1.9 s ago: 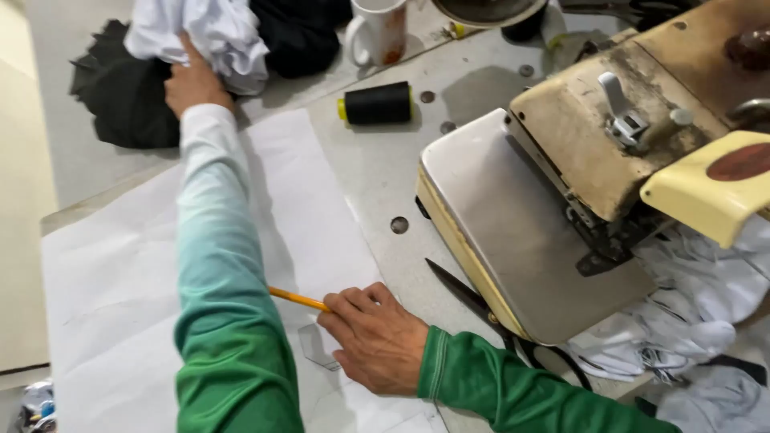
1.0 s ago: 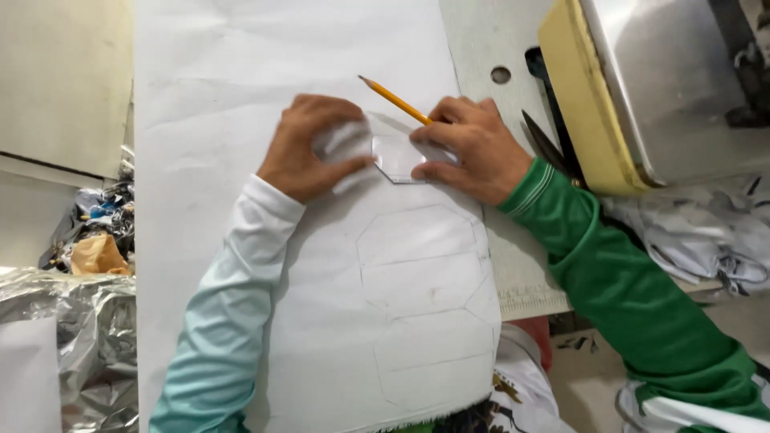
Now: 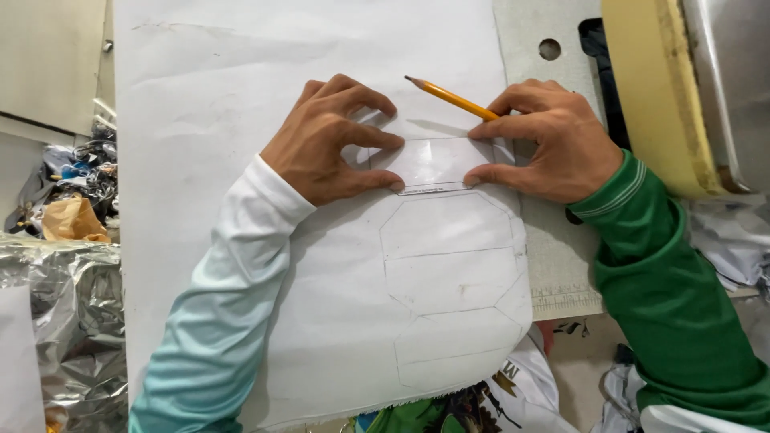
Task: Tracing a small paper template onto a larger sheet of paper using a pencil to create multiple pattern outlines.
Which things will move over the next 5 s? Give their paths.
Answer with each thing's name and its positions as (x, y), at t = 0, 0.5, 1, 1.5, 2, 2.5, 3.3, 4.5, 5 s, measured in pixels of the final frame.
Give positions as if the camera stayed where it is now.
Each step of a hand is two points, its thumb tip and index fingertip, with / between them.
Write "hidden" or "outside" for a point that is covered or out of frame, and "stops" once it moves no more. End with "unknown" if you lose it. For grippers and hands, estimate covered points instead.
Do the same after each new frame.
small white paper template: (433, 165) (437, 170) (438, 170) (439, 170) (437, 170) (437, 168) (435, 168) (452, 166) (452, 163)
left hand: (403, 189)/(397, 152) (406, 194)/(401, 160) (407, 195)/(401, 161) (409, 197)/(398, 160) (410, 197)/(411, 151) (409, 184)/(418, 177) (404, 185)/(414, 179) (416, 186)/(436, 185) (437, 175)/(458, 173)

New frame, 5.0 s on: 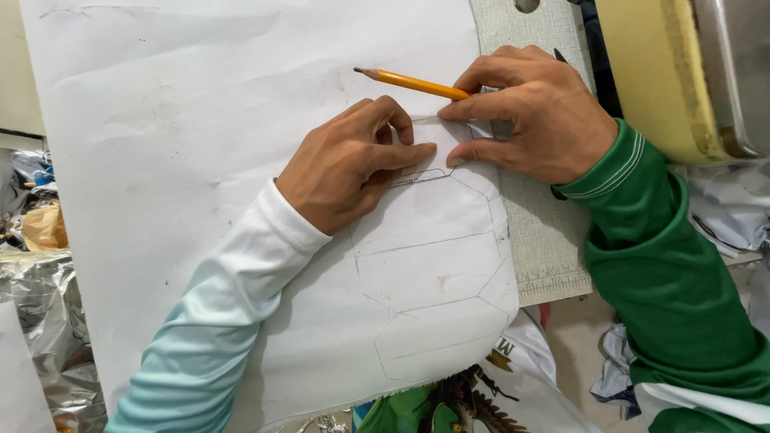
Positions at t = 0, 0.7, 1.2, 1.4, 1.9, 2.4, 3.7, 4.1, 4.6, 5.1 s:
yellow pencil: (443, 91) (446, 92) (445, 89) (451, 79) (585, 15) (571, 186) (596, 229) (585, 142) (566, 117) (607, 118)
left hand: (407, 159)/(430, 156) (386, 161)/(429, 160) (376, 164)/(449, 156) (392, 160)/(444, 158) (368, 166)/(444, 158) (374, 165)/(444, 159) (383, 164)/(445, 161) (373, 165)/(446, 161) stops
right hand: (448, 165)/(444, 115) (449, 164)/(443, 113) (449, 159)/(443, 111) (463, 122)/(448, 98) (542, 15)/(555, 8) (547, 163)/(532, 131) (556, 201)/(554, 173) (527, 155)/(522, 149) (515, 129)/(512, 132) (540, 121)/(539, 125)

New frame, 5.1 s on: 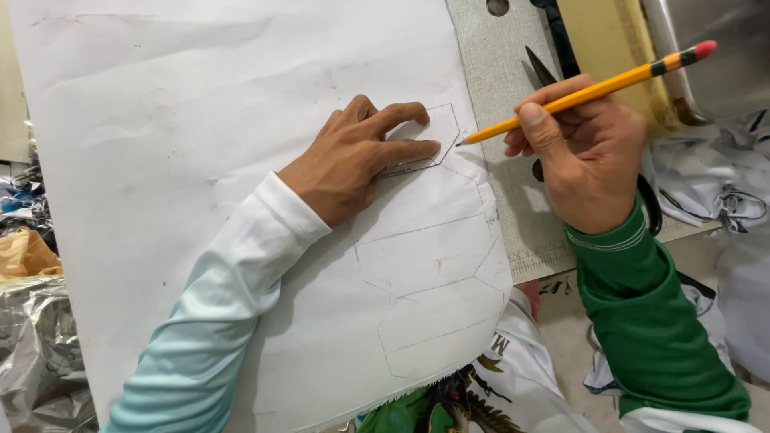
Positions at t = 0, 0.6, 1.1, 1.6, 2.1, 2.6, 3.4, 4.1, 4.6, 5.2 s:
yellow pencil: (581, 96) (627, 97) (704, 209) (616, 217) (652, 278) (600, 369) (537, 358) (552, 230) (441, 113) (447, 115)
small white paper template: (411, 135) (413, 133) (415, 134) (418, 130) (413, 131) (410, 132) (403, 140) (402, 132) (398, 134) (369, 130)
black scissors: (568, 108) (568, 108) (568, 108) (602, 131) (606, 203) (590, 345) (544, 347) (564, 324) stops
left hand: (369, 155)/(437, 151) (375, 152)/(436, 152) (383, 153)/(441, 144) (372, 153)/(443, 149) (365, 154)/(438, 146) (367, 154)/(432, 143) (397, 170)/(427, 152) (401, 159)/(429, 151) (383, 144)/(397, 142) (469, 220)/(410, 125)
right hand: (522, 103)/(521, 108) (562, 94)/(563, 95) (675, 186)/(691, 226) (571, 228)/(619, 188) (605, 308)/(634, 242) (566, 377)/(582, 354) (532, 369)/(546, 384) (517, 201)/(521, 184) (427, 127)/(424, 124) (427, 129)/(433, 130)

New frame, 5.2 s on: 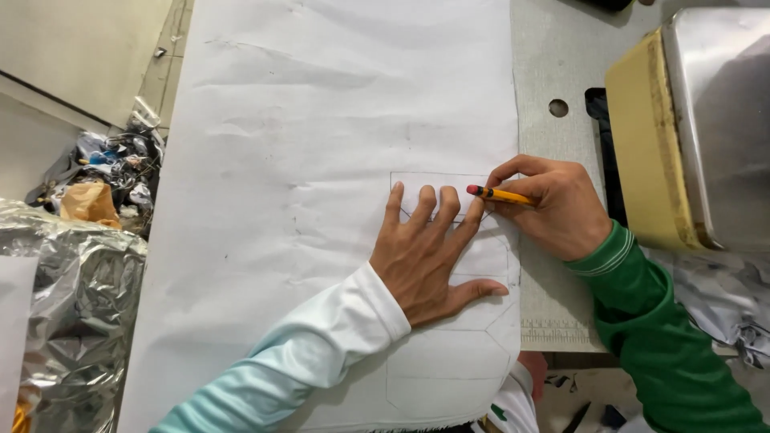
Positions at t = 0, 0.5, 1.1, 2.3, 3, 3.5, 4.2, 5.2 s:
yellow pencil: (505, 196) (566, 77) (476, 152) (575, 162) (605, 154) (475, 168) (451, 192) (347, 232)
small white paper template: (438, 192) (442, 193) (440, 191) (447, 188) (451, 183) (436, 189) hidden (447, 203)
left hand: (508, 295)/(474, 198) (505, 299)/(475, 203) (506, 300)/(475, 202) (513, 291)/(481, 197) (516, 289)/(486, 194) (515, 292)/(480, 214) (424, 205)/(438, 147) (373, 209)/(385, 194)
right hand: (485, 203)/(490, 205) (559, 62)/(521, 90) (441, 153)/(434, 151) (535, 155)/(528, 161) (546, 138)/(541, 132) (457, 176)/(448, 173) (442, 205)/(439, 184) (441, 212)/(400, 201)

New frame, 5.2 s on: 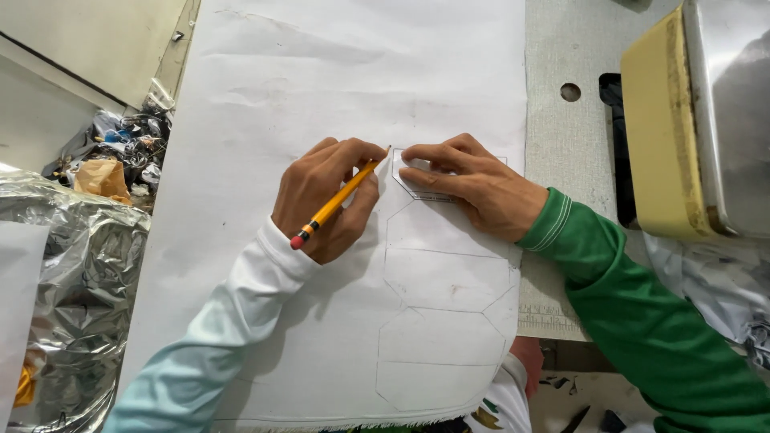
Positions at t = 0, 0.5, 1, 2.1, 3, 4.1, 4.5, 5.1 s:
yellow pencil: (340, 197) (352, 201) (356, 223) (366, 240) (372, 239) (329, 230) (368, 241) (405, 263)
left hand: (368, 176)/(381, 161) (376, 179)/(385, 162) (372, 200)/(384, 192) (382, 211)/(385, 199) (380, 210)/(387, 198) (371, 204)/(379, 192) (383, 208)/(387, 198) (411, 230)/(404, 218)

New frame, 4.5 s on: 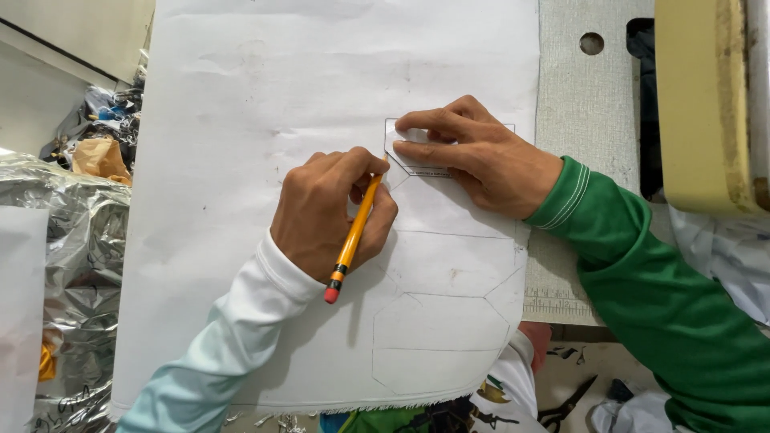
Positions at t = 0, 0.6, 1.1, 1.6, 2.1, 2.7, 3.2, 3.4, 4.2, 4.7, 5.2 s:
yellow pencil: (357, 226) (398, 248) (332, 232) (379, 238) (294, 103) (333, 74) (348, 71) (354, 70) (344, 67) (348, 77) (351, 74)
small white paper template: (445, 148) (445, 147) (444, 147) (445, 146) (434, 143) (485, 121) (450, 87) (451, 88) (449, 88) (448, 97) (451, 94)
left hand: (373, 189)/(377, 178) (405, 212)/(396, 199) (367, 194)/(372, 177) (392, 203)/(393, 193) (340, 76)/(337, 52) (379, 67)/(361, 17) (400, 88)/(370, 15) (409, 106)/(371, 14) (395, 91)/(367, 15) (398, 101)/(372, 26) (401, 97)/(374, 25)
right hand: (434, 159)/(399, 151) (430, 159)/(400, 152) (437, 157)/(396, 149) (436, 158)/(400, 152) (437, 156)/(395, 149) (502, 91)/(476, 45) (484, 73)/(513, 68) (491, 82)/(493, 45) (504, 92)/(488, 70) (498, 111)/(491, 80) (503, 109)/(490, 64)

